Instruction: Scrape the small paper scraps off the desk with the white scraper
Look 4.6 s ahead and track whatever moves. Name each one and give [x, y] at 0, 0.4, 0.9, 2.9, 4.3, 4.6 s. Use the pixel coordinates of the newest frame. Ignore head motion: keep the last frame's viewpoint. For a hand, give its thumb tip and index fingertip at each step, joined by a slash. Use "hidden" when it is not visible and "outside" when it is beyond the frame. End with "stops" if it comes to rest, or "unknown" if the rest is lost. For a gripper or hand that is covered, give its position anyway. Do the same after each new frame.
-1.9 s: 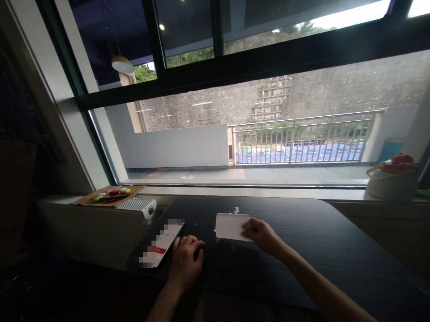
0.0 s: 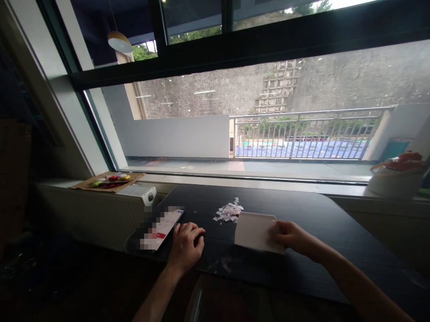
white plastic scraper: [257, 232] [254, 248] [245, 244] [266, 288] [230, 292] [243, 286]
left hand: [200, 237]/[205, 233] [200, 236]/[205, 233] [200, 236]/[205, 233] [200, 237]/[206, 233] [201, 236]/[207, 234] [203, 263]/[207, 261]
right hand: [270, 240]/[265, 235] [269, 254]/[264, 249] [261, 252]/[256, 248] [286, 288]/[278, 292] [253, 290]/[251, 307] unknown

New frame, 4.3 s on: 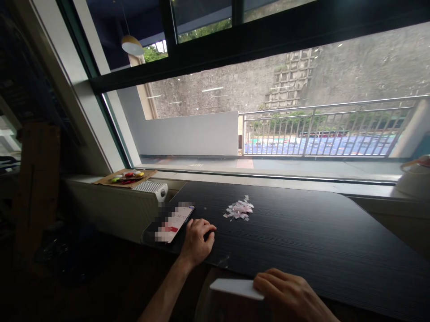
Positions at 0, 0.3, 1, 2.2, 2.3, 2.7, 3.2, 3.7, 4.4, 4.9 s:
white plastic scraper: [241, 288] [254, 283] [284, 272] [289, 238] [281, 217] [266, 211] [271, 210] [287, 213] [287, 226] [288, 231]
left hand: [211, 232]/[217, 230] [213, 258]/[217, 256] [208, 266]/[215, 268] [220, 259]/[217, 276] [217, 237]/[213, 255] [214, 229]/[216, 220] [216, 231]/[219, 224] stops

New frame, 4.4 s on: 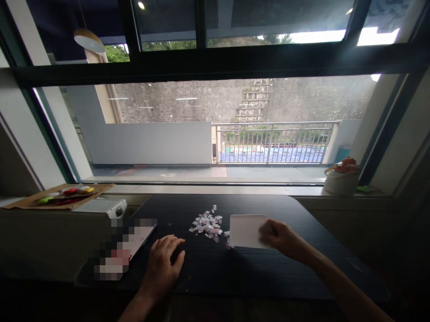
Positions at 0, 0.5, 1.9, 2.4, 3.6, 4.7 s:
white plastic scraper: [249, 231] [250, 236] [251, 271] [248, 253] [246, 241] [240, 251]
right hand: [264, 235]/[265, 237] [263, 238]/[263, 239] [265, 279]/[258, 274] [262, 262]/[257, 257] [259, 254]/[255, 249] [252, 257]/[251, 255]

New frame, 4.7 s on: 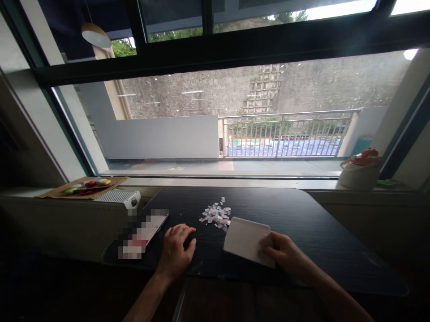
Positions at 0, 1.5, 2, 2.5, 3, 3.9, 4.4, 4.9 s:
white plastic scraper: [249, 241] [268, 222] [258, 224] [252, 221] [252, 241] [238, 241] [237, 246] [252, 252]
left hand: [192, 238]/[195, 232] [193, 243]/[198, 238] [193, 243]/[197, 239] [193, 243]/[197, 239] [193, 242]/[198, 239] [196, 245]/[201, 241] [195, 248]/[202, 245] [200, 255]/[203, 247]
right hand: [261, 248]/[260, 246] [275, 233]/[275, 231] [268, 232]/[268, 232] [262, 229]/[260, 228] [265, 246]/[263, 245] [253, 247]/[247, 243] [252, 253]/[245, 248] [266, 260]/[260, 255]

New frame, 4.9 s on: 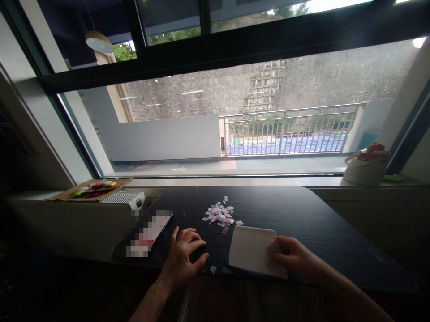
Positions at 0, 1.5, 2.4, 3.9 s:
white plastic scraper: [256, 250] [249, 253] [248, 248] [278, 225]
left hand: [204, 254]/[207, 246] [204, 261]/[208, 245] [192, 276]/[203, 268] [204, 245]/[208, 239]
right hand: [270, 258]/[264, 253] [266, 259]/[258, 255] [266, 255]/[259, 252] [293, 233]/[289, 231]

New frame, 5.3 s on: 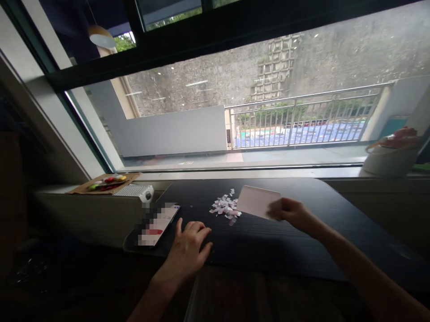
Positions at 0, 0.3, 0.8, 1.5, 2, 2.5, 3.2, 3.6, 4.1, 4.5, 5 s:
white plastic scraper: [259, 202] [252, 210] [268, 213] [273, 212] [265, 220] [277, 217] [276, 217] [283, 212] stops
left hand: [209, 243]/[214, 233] [209, 240]/[213, 234] [209, 240]/[213, 235] [212, 250]/[216, 246] [218, 277]/[224, 257] [219, 279]/[226, 258] [218, 278]/[225, 258] [235, 242]/[239, 243] [252, 223]/[251, 229] [243, 212]/[240, 210] [240, 205]/[238, 204]
right hand: [269, 210]/[269, 209] [259, 213]/[261, 213] [280, 217]/[280, 219] [284, 219]/[285, 219] [284, 225]/[283, 226] [292, 228]/[293, 229] [295, 224]/[299, 229] [298, 221]/[297, 221] [293, 221]/[291, 221] stops

